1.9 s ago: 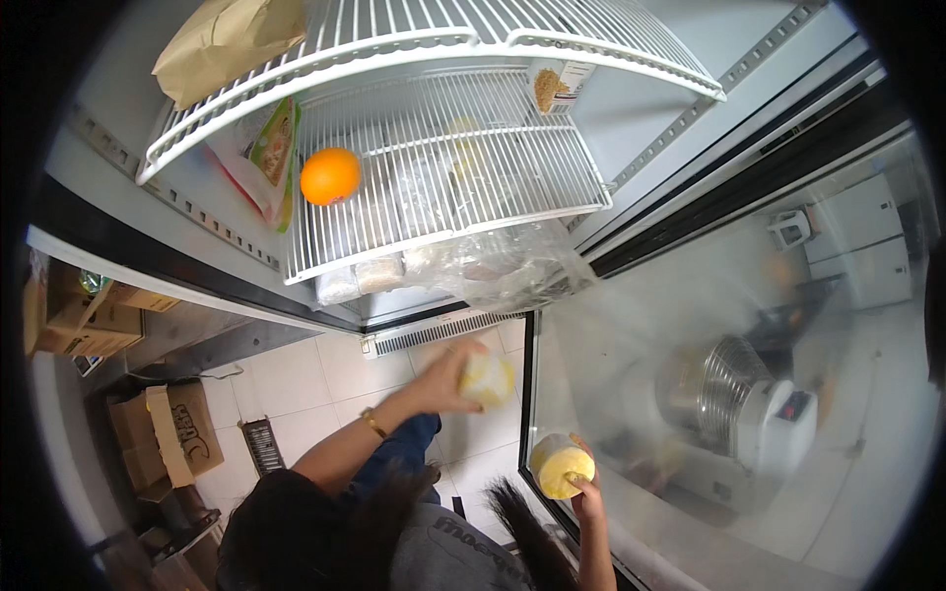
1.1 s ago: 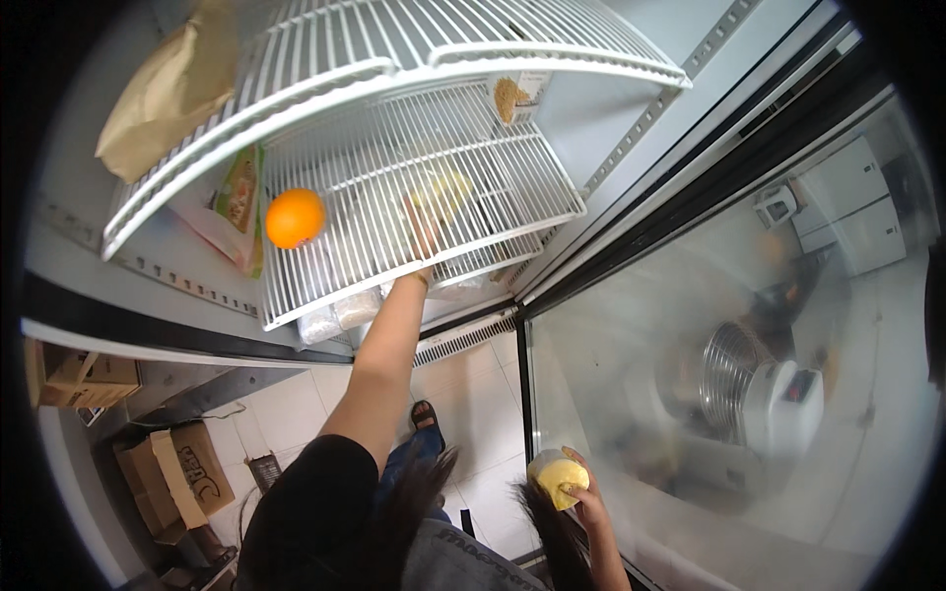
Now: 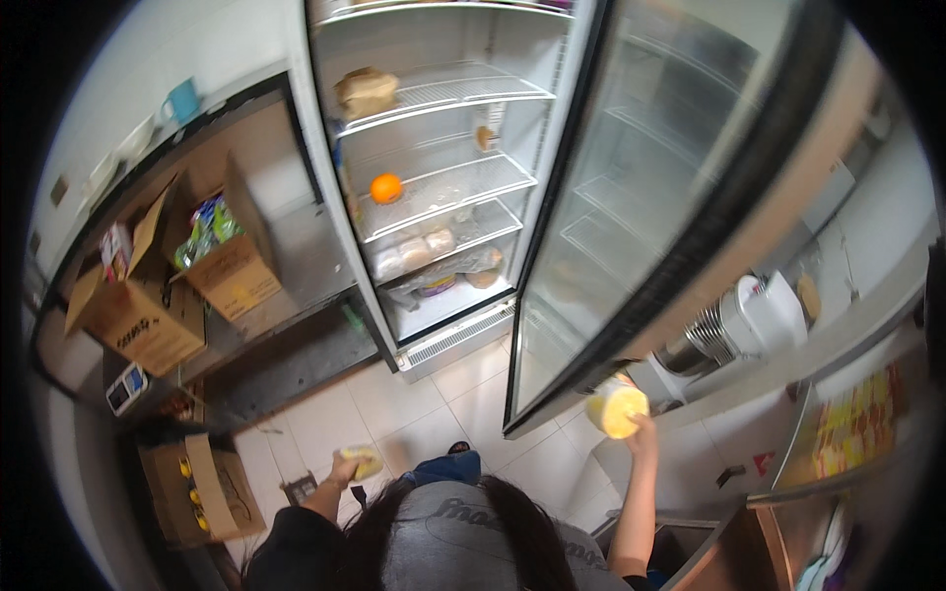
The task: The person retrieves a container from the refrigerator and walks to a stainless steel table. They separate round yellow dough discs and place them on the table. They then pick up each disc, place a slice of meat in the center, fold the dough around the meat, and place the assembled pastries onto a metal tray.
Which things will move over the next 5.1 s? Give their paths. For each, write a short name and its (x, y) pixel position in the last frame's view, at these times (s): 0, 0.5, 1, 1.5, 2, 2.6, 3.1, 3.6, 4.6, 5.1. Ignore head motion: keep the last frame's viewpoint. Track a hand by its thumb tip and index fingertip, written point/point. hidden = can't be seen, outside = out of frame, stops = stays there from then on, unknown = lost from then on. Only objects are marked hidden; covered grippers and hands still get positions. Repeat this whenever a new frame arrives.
glass refrigerator door: (650, 222) (377, 190) (377, 190) hidden hidden hidden hidden hidden hidden hidden
plastic-wrapped stack of yellow dough discs: (618, 408) (632, 349) (702, 281) (708, 223) (694, 179) (671, 131) (633, 108) (624, 106) (613, 104) (611, 105)
plastic-wrapped stack of yellow dough discs: (361, 462) (453, 381) (539, 301) (630, 209) (655, 145) (635, 104) (563, 73) (523, 83) (555, 72) (555, 72)
left hand: (369, 460)/(365, 453) (389, 487)/(375, 476) (539, 314)/(527, 292) (627, 213)/(615, 215) (638, 143)/(649, 149) (625, 108)/(628, 110) (565, 75)/(558, 75) (524, 82)/(518, 86) (614, 106)/(610, 102) (614, 105)/(604, 102)
right hand: (628, 418)/(625, 386) (648, 356)/(635, 339) (715, 283)/(703, 278) (717, 225)/(709, 223) (703, 176)/(697, 179) (674, 129)/(669, 131) (639, 104)/(633, 107) (628, 102)/(625, 106) (616, 106)/(612, 101) (615, 107)/(607, 103)

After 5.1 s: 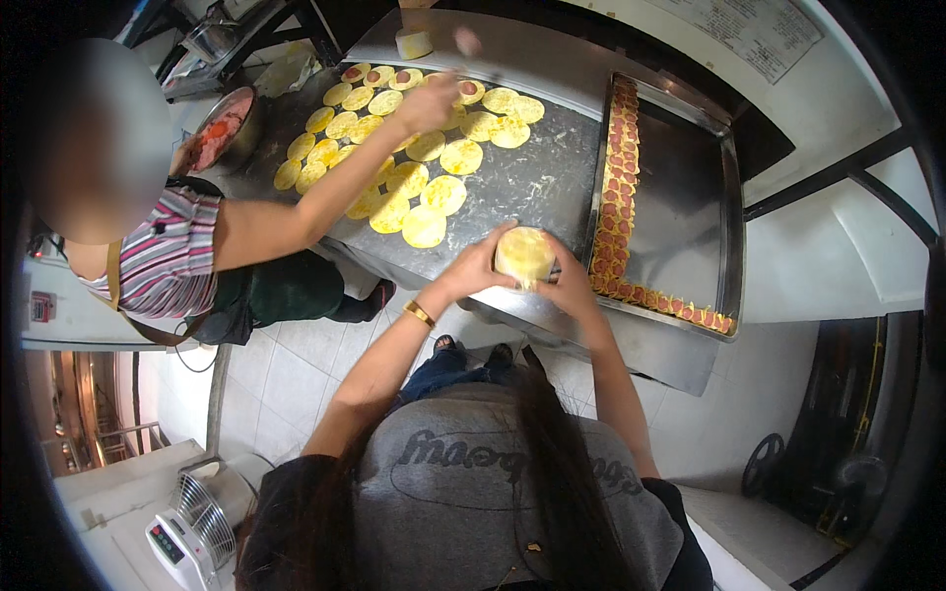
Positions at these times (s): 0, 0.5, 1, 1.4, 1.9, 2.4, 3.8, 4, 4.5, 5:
plastic-wrapped stack of yellow dough discs: (525, 257) (514, 242) (513, 241) (519, 250) (535, 264) (533, 266) stops
small bunch of yellow dough discs: hidden hidden hidden hidden hidden hidden hidden hidden (554, 251) (522, 219)
left hand: (519, 272)/(511, 228) (510, 268)/(499, 239) (506, 275)/(510, 258) (510, 293)/(516, 266) (513, 306)/(519, 299) (512, 359)/(524, 350) (529, 261)/(531, 253) (512, 239)/(514, 235) (515, 269)/(516, 261) (496, 222)/(519, 225)
right hand: (532, 279)/(541, 239) (540, 265)/(528, 238) (535, 272)/(525, 258) (534, 280)/(535, 269) (576, 283)/(586, 277) (569, 302)/(563, 280) (547, 281)/(546, 269) (540, 295)/(538, 283) (576, 272)/(575, 256) (525, 255)/(518, 239)

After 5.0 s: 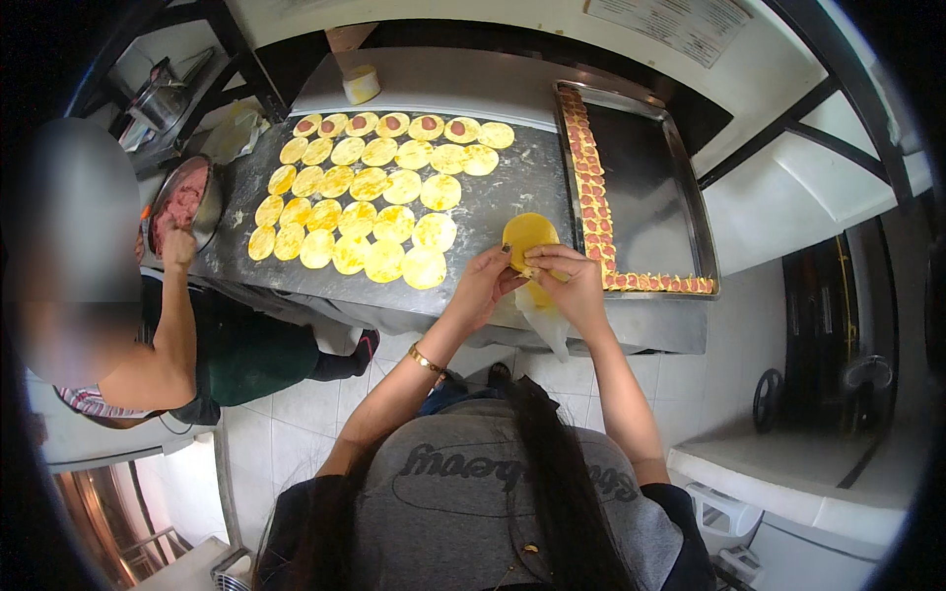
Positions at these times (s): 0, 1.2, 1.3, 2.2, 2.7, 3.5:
small bunch of yellow dough discs: (529, 241) (475, 257) (470, 264) (430, 317) (413, 279) (426, 266)
round yellow dough disc: hidden (522, 208) (548, 156) (528, 139) (515, 140) (515, 140)
left hand: (507, 249)/(524, 247) (457, 266)/(444, 247) (452, 274)/(441, 254) (410, 334)/(410, 321) (403, 292)/(405, 284) (421, 274)/(418, 261)
right hand: (539, 272)/(531, 259) (549, 199)/(535, 195) (572, 159)/(562, 152) (520, 158)/(522, 145) (431, 286)/(423, 271) (446, 266)/(439, 259)

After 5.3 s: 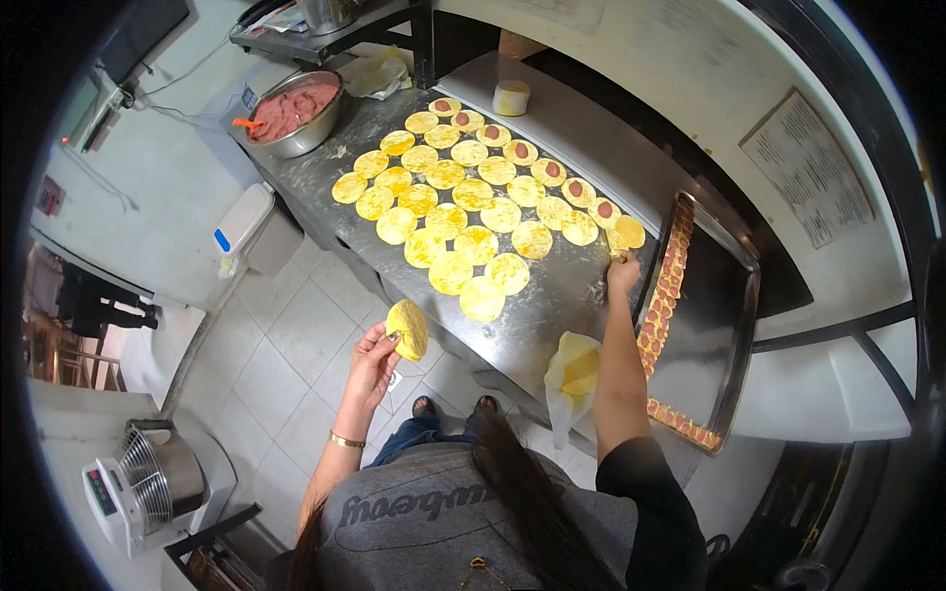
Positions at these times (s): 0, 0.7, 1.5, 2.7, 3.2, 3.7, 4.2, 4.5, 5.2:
small bunch of yellow dough discs: (406, 329) (428, 303) (425, 297) (472, 294) (449, 296) (448, 299) (464, 292) (468, 289) (433, 298)
round yellow dough disc: hidden hidden hidden hidden (596, 245) (593, 262) stops
round yellow dough disc: hidden hidden hidden hidden hidden hidden hidden (515, 266) (544, 270)
left hand: (393, 336)/(394, 322) (418, 311)/(419, 301) (412, 305)/(412, 293) (458, 298)/(454, 287) (436, 305)/(434, 292) (434, 307)/(432, 295) (454, 296)/(450, 291) (445, 298)/(440, 288) (418, 302)/(416, 294)
right hand: (616, 257)/(617, 253) (516, 274)/(516, 257) (585, 234)/(578, 227) (487, 300)/(485, 288) (619, 252)/(616, 244) (593, 282)/(597, 267) (477, 299)/(478, 286) (538, 260)/(533, 253) (552, 296)/(549, 278)

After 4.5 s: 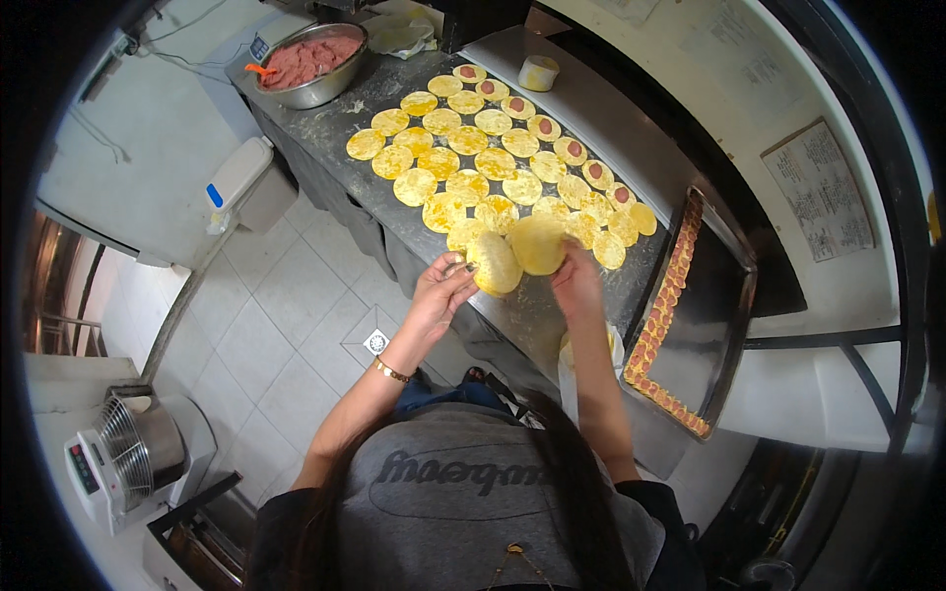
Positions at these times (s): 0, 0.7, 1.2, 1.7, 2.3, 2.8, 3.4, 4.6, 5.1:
small bunch of yellow dough discs: (492, 263) (455, 269) (462, 271) (486, 269) (467, 268) (460, 274) (483, 271) (448, 276) (485, 280)
round yellow dough disc: (538, 244) (557, 250) stops
round yellow dough disc: hidden hidden hidden hidden (589, 247) (587, 270) stops
left hand: (468, 270)/(463, 259) (439, 272)/(438, 264) (447, 274)/(446, 265) (470, 273)/(469, 264) (451, 272)/(450, 262) (445, 277)/(445, 268) (474, 277)/(472, 267) (433, 275)/(434, 268) (465, 280)/(468, 274)
right hand: (564, 241)/(558, 234) (563, 277)/(561, 259) (552, 273)/(555, 256) (503, 275)/(503, 262) (611, 253)/(606, 242) (592, 291)/(591, 277) (495, 283)/(498, 268) (534, 312)/(536, 292) (503, 295)/(509, 280)

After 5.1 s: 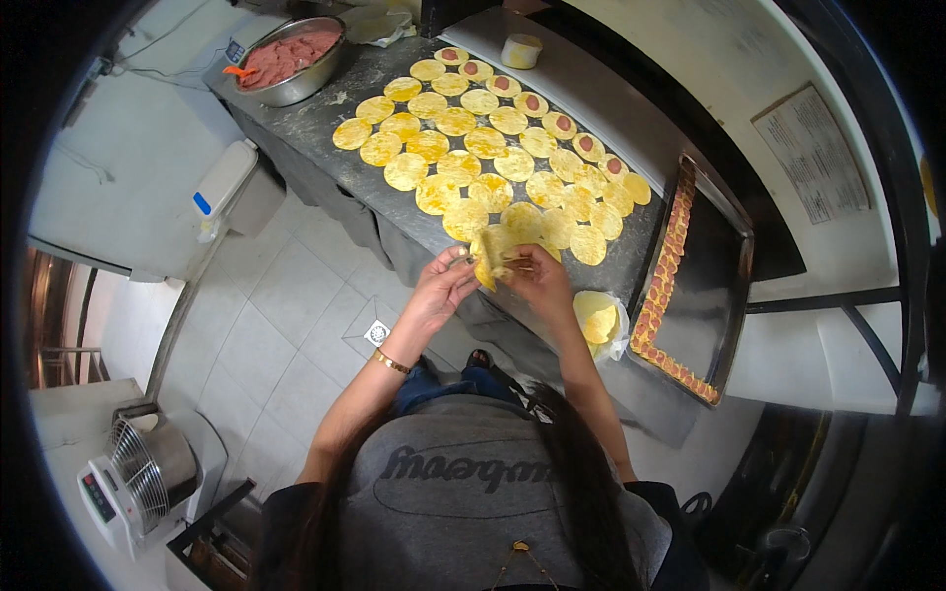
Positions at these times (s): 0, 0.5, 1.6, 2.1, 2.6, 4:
plastic-wrapped stack of yellow dough discs: (599, 322) (599, 322) (599, 322) (599, 322) (606, 327) (610, 349)
small bunch of yellow dough discs: (485, 259) (497, 255) (487, 258) (497, 258) (478, 257) (510, 277)
round yellow dough disc: hidden (535, 246) (539, 259) (573, 270) stops
left hand: (465, 260)/(468, 255) (481, 255)/(486, 248) (480, 259)/(481, 253) (491, 266)/(494, 260) (463, 257)/(469, 249) (500, 279)/(501, 274)
right hand: (505, 272)/(509, 257) (566, 244)/(559, 238) (547, 277)/(551, 254) (512, 279)/(517, 263) (556, 324)/(566, 291) (524, 286)/(525, 276)

